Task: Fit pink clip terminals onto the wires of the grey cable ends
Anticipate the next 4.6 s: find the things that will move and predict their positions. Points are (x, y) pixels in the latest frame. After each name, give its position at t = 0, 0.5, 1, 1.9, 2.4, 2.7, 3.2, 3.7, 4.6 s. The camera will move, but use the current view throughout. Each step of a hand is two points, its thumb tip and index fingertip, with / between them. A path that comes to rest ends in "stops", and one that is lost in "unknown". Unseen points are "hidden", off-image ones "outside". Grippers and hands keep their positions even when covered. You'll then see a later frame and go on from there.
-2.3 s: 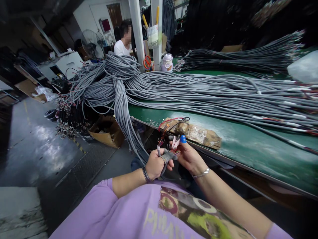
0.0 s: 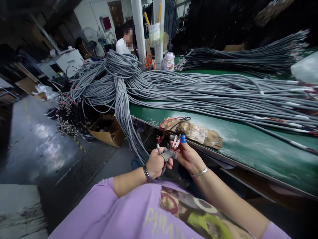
grey cable with exposed coloured wires: (160, 151) (158, 155) (160, 153) (167, 161) (163, 157) (165, 159) (163, 158) (158, 156) (161, 150)
left hand: (175, 151)/(172, 157) (172, 154)/(171, 160) (174, 151)/(173, 158) (182, 168)/(175, 173) (174, 156)/(174, 164) (176, 163)/(173, 169) (174, 160)/(173, 168) (169, 154)/(168, 160) (175, 152)/(175, 159)
right hand: (181, 136)/(173, 140) (182, 136)/(174, 141) (180, 139)/(171, 142) (170, 161)/(173, 162) (173, 154)/(175, 157) (170, 153)/(171, 154) (172, 154)/(173, 156) (172, 154)/(174, 157) (181, 136)/(172, 141)

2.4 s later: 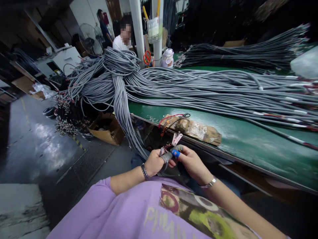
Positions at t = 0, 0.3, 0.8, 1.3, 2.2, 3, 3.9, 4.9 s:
grey cable with exposed coloured wires: (163, 155) (164, 156) (162, 156) (158, 154) (160, 147) (161, 152) (163, 155) (160, 153)
left hand: (174, 153)/(174, 161) (175, 160)/(173, 166) (174, 157)/(172, 165) (168, 151)/(168, 157) (175, 149)/(175, 156) (175, 151)/(174, 159) (176, 153)/(176, 161) (173, 150)/(172, 157)
right hand: (173, 151)/(175, 154) (170, 151)/(170, 152) (171, 151)/(173, 153) (171, 152)/(173, 154) (181, 133)/(172, 138) (180, 134)/(174, 139) (180, 134)/(174, 139) (185, 133)/(174, 141)

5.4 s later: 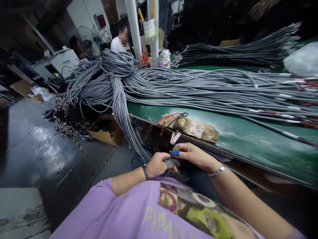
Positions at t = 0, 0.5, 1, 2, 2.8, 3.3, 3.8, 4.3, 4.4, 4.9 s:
grey cable with exposed coloured wires: (167, 157) (161, 154) (160, 154) (159, 153) (158, 154) (158, 154) (157, 153) (158, 149) stops
left hand: (180, 163)/(175, 169) (173, 152)/(171, 156) (172, 154)/(171, 161) (171, 152)/(170, 158) (171, 153)/(169, 159) (170, 152)/(169, 157) (168, 150)/(166, 154) (171, 148)/(172, 153) (172, 147)/(172, 152) (174, 149)/(174, 155)
right hand: (172, 155)/(177, 158) (174, 153)/(174, 154) (168, 149)/(171, 152) (169, 149)/(170, 151) (171, 150)/(174, 154) (168, 148)/(169, 151) (168, 148)/(171, 152) (180, 131)/(172, 139) (180, 130)/(172, 138) (184, 131)/(173, 140)

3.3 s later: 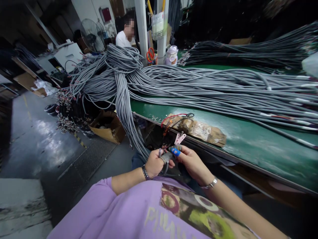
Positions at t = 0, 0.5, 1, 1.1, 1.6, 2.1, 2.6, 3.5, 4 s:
left hand: (174, 153)/(172, 159) (172, 151)/(169, 155) (175, 149)/(176, 154) (177, 149)/(176, 153) (178, 151)/(177, 156) (180, 159)/(176, 166) (177, 150)/(177, 155) (178, 152)/(176, 158) (177, 154)/(175, 160)
right hand: (172, 149)/(173, 153) (172, 149)/(174, 154) (185, 132)/(176, 140) (185, 131)/(176, 139) (189, 133)/(177, 141) (173, 152)/(176, 156) unknown

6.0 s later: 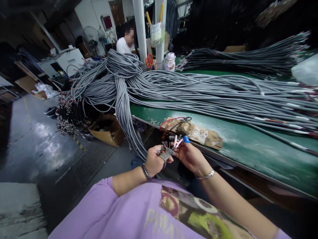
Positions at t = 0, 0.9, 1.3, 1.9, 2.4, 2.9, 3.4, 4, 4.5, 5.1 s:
grey cable with exposed coloured wires: (160, 153) (160, 155) (161, 155) (170, 161) (169, 159) (168, 158) (166, 158) stops
left hand: (173, 151)/(171, 155) (171, 153)/(170, 157) (171, 155)/(171, 151) (180, 169)/(177, 157) (176, 161)/(174, 160) (177, 160)/(176, 166) (178, 162)/(172, 165) (170, 156)/(167, 159) (174, 159)/(169, 163) (174, 159)/(168, 164)
right hand: (182, 136)/(174, 142) (188, 138)/(177, 143) (183, 150)/(181, 150) (174, 163)/(173, 163) (176, 158)/(177, 159) (172, 155)/(176, 157) (170, 156)/(172, 158) (173, 154)/(170, 153) (168, 155)/(169, 156) (175, 155)/(173, 156)

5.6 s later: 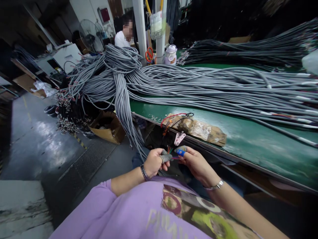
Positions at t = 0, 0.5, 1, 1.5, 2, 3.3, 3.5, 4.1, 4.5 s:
left hand: (174, 154)/(168, 159) (174, 157)/(170, 162) (174, 155)/(170, 160) (172, 154)/(168, 159) (177, 152)/(170, 155) (179, 149)/(173, 154) stops
right hand: (177, 150)/(178, 153) (171, 153)/(171, 155) (171, 152)/(172, 154) (173, 153)/(175, 155) (186, 132)/(176, 139) (183, 132)/(178, 138) (183, 133)/(176, 137) (183, 134)/(178, 139) (185, 132)/(175, 137)

